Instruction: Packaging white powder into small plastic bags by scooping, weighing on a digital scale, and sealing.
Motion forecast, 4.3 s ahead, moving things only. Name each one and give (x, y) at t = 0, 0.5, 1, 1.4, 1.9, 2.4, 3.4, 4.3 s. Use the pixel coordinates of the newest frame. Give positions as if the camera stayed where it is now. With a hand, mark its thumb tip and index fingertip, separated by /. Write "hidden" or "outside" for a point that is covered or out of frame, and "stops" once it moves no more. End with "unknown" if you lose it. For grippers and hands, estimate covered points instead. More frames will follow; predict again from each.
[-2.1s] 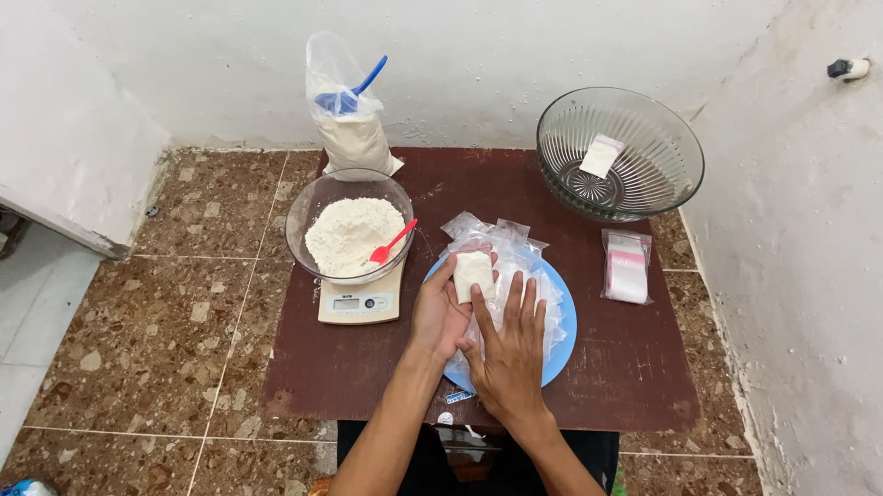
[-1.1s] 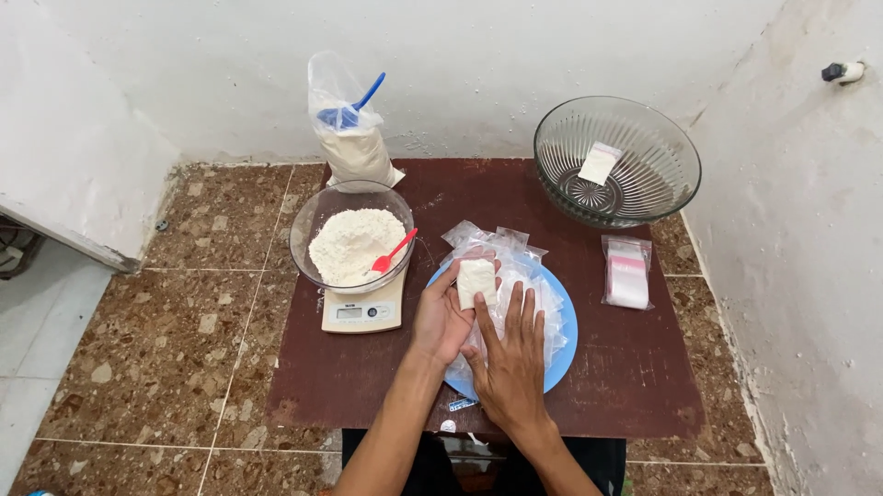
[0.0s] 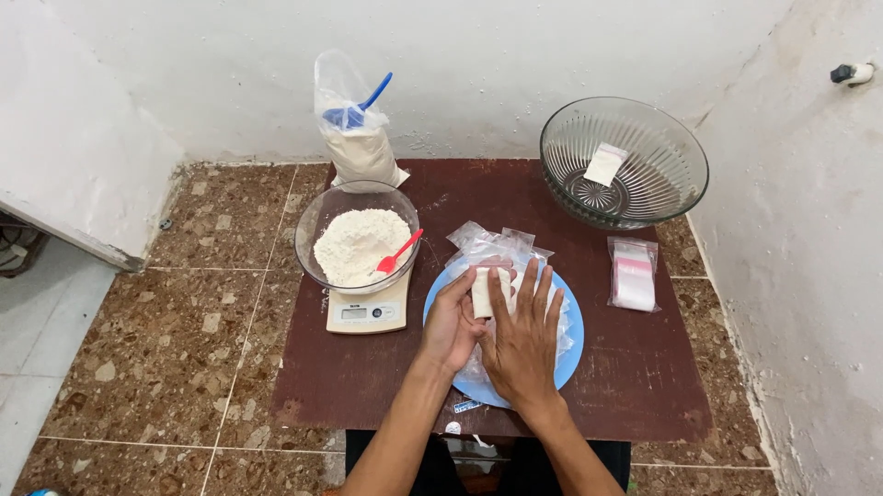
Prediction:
small zip bag of white powder: (490, 289) (489, 291) (479, 282) (479, 279) (491, 285) (488, 286) (496, 279) (578, 230)
left hand: (476, 270)/(487, 275) (474, 273)/(487, 274) (440, 256)/(487, 256) (440, 252)/(488, 252) (479, 268)/(490, 251) (472, 268)/(486, 251) (482, 262)/(492, 253) (398, 333)/(409, 315)
right hand: (466, 329)/(490, 270) (471, 324)/(509, 268) (467, 355)/(488, 296) (462, 365)/(481, 308) (467, 350)/(484, 299) (486, 348)/(515, 296) (532, 290)/(541, 266) (582, 229)/(577, 214)

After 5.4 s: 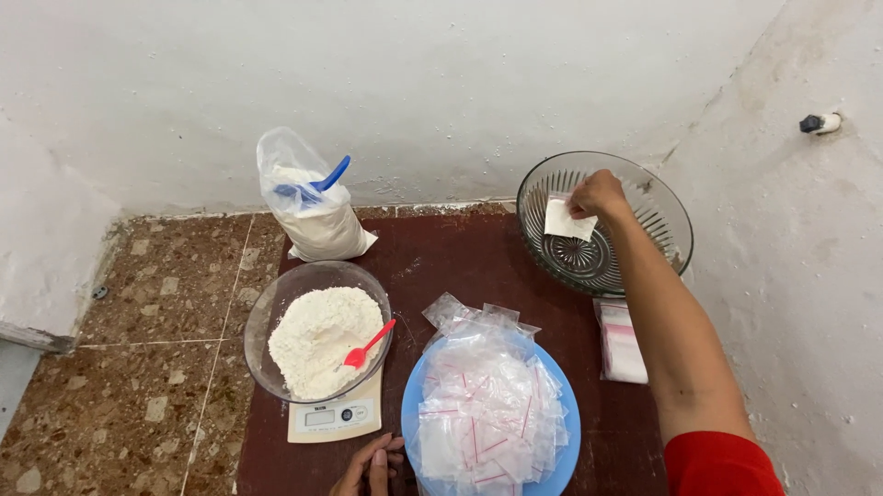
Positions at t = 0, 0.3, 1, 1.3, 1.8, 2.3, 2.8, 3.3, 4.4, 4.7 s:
small clear zip bag: hidden hidden hidden (503, 319) (495, 316) (471, 339) (476, 359) (480, 361) (478, 371) (487, 378)
left hand: (381, 449)/(389, 432) (381, 451)/(392, 436) (453, 400)/(456, 383) (481, 355)/(478, 335) (471, 345)/(503, 350) (471, 338)/(482, 346) (468, 362)/(477, 365) (466, 358)/(470, 355) (471, 370)/(473, 367) (477, 376)/(474, 383)
right hand: (569, 204)/(570, 204) (575, 192)/(577, 186) (512, 325)/(517, 301) (514, 320)/(513, 313) (514, 328)/(515, 319) (505, 346)/(502, 326) (484, 359)/(481, 344) (489, 361)/(488, 357) (478, 365)/(482, 361) (495, 354)/(497, 356)

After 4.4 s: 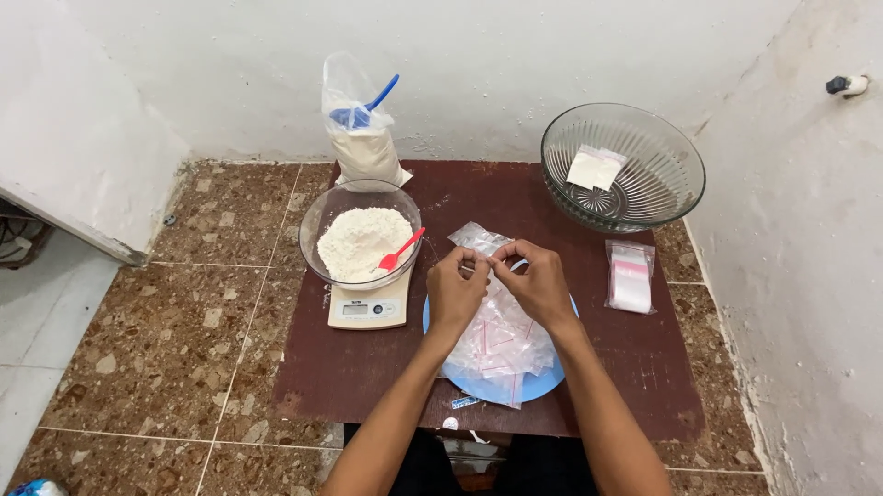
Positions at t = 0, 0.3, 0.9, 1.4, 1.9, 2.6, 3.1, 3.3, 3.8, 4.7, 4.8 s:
small clear zip bag: (490, 267) (497, 274) (490, 270) (475, 277) (463, 276) (384, 258) (317, 236) (310, 236) (299, 236) (348, 244) (344, 248)
small red plastic spoon: (400, 251) (400, 251) (400, 251) (400, 251) (400, 251) (400, 251) (399, 254) (395, 248) (375, 249) (370, 229) (359, 234)
left hand: (483, 264)/(486, 264) (488, 270)/(486, 279) (498, 278)/(487, 241) (487, 283)/(477, 254) (474, 279)/(465, 257) (404, 257)/(377, 239) (334, 234)/(319, 220) (324, 235)/(311, 222) (316, 235)/(301, 220) (367, 240)/(344, 221) (363, 241)/(342, 221)
right hand: (490, 263)/(494, 259) (505, 255)/(507, 254) (500, 262)/(490, 256) (482, 274)/(474, 265) (468, 277)/(462, 267) (411, 226)/(402, 231) (407, 240)/(406, 241) (408, 247)/(410, 239) (380, 254)/(378, 250) (371, 227)/(369, 228) (367, 227)/(373, 232)

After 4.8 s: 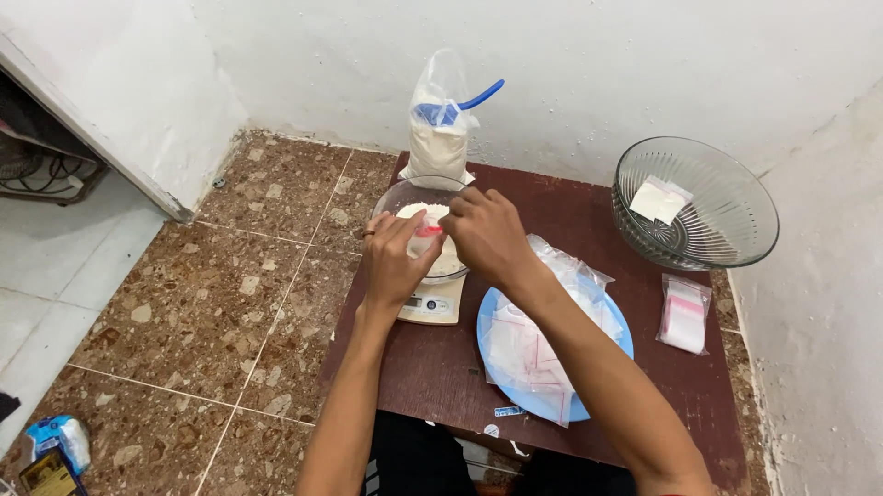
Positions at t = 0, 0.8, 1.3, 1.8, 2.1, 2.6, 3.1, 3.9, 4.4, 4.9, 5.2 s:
small clear zip bag: (424, 240) (393, 221) (407, 230) (415, 236) (406, 234) (402, 220) (453, 239) (554, 262) (590, 279) (597, 281) (601, 285)
small red plastic spoon: (441, 229) (421, 251) (465, 222) (437, 223) (439, 208) (460, 260) (475, 251) stops
left hand: (444, 236)/(427, 213) (410, 226)/(389, 205) (426, 230)/(406, 207) (434, 236)/(415, 212) (426, 231)/(406, 210) (420, 227)/(400, 204) (464, 240)/(451, 212) (547, 258)/(547, 249) (587, 270)/(585, 260) (589, 274)/(589, 272) (595, 273)/(598, 273)
right hand: (451, 223)/(455, 229) (433, 256)/(432, 257) (474, 221)/(467, 216) (440, 225)/(440, 228) (452, 204)/(445, 212) (466, 259)/(463, 256) (465, 243)/(463, 227) (574, 257)/(571, 257) (606, 274)/(604, 270) (606, 280)/(607, 279) (613, 277)/(612, 275)

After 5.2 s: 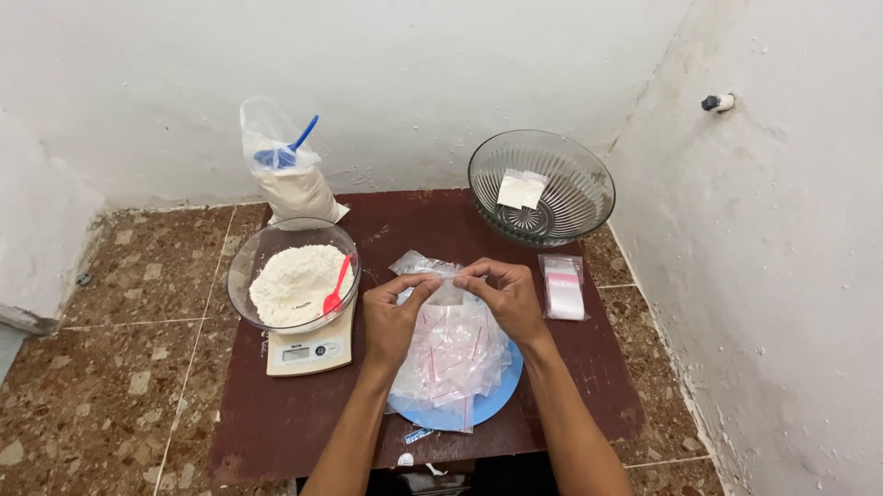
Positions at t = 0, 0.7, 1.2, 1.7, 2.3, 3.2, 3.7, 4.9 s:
small clear zip bag: (446, 289) (447, 280) (431, 270) (427, 271) (427, 272) (426, 276) (429, 282) (433, 283)
left hand: (437, 280)/(441, 279) (469, 310)/(460, 287) (445, 285)/(435, 273) (438, 288)/(430, 274) (440, 291)/(432, 278) (421, 277)/(410, 266) (420, 284)/(409, 270) (423, 304)/(417, 276)
right hand: (453, 279)/(453, 278) (460, 266)/(458, 265) (448, 287)/(448, 283) (443, 291)/(440, 292) (442, 291)/(440, 296) (430, 307)/(432, 298) stops

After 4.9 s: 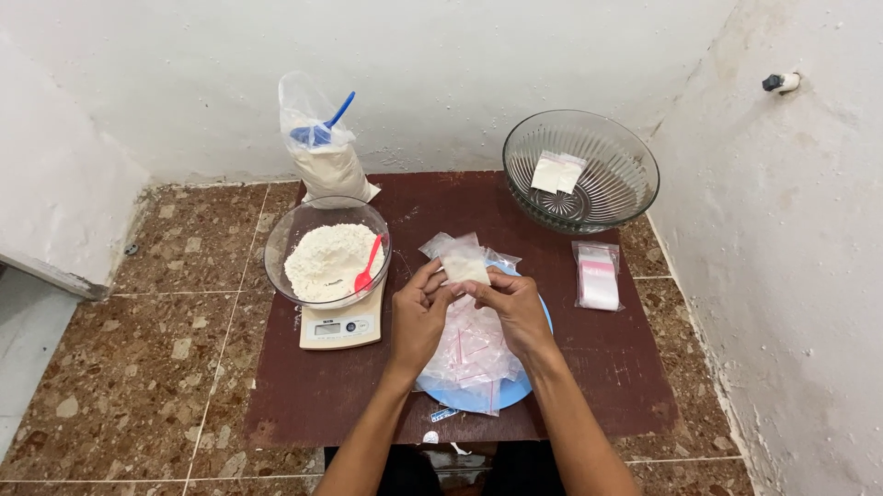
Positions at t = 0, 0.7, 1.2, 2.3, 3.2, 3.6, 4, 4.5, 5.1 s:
small clear zip bag: (465, 265) (475, 266) (475, 269) (449, 266) (454, 275) (449, 280) (449, 280) (465, 285) (464, 292)
left hand: (454, 285)/(448, 257) (460, 293)/(454, 263) (459, 294)/(455, 268) (482, 279)/(474, 276) (452, 280)/(449, 268) (464, 278)/(457, 259) (451, 274)/(451, 255) (463, 279)/(473, 265) (454, 275)/(469, 263)
right hand: (461, 285)/(464, 282) (463, 283)/(469, 296) (476, 272)/(473, 274) (467, 299)/(463, 293) (463, 299)/(461, 296) (461, 301)/(459, 299) (461, 303)/(459, 300) (446, 289)/(454, 256) (468, 269)/(459, 269)

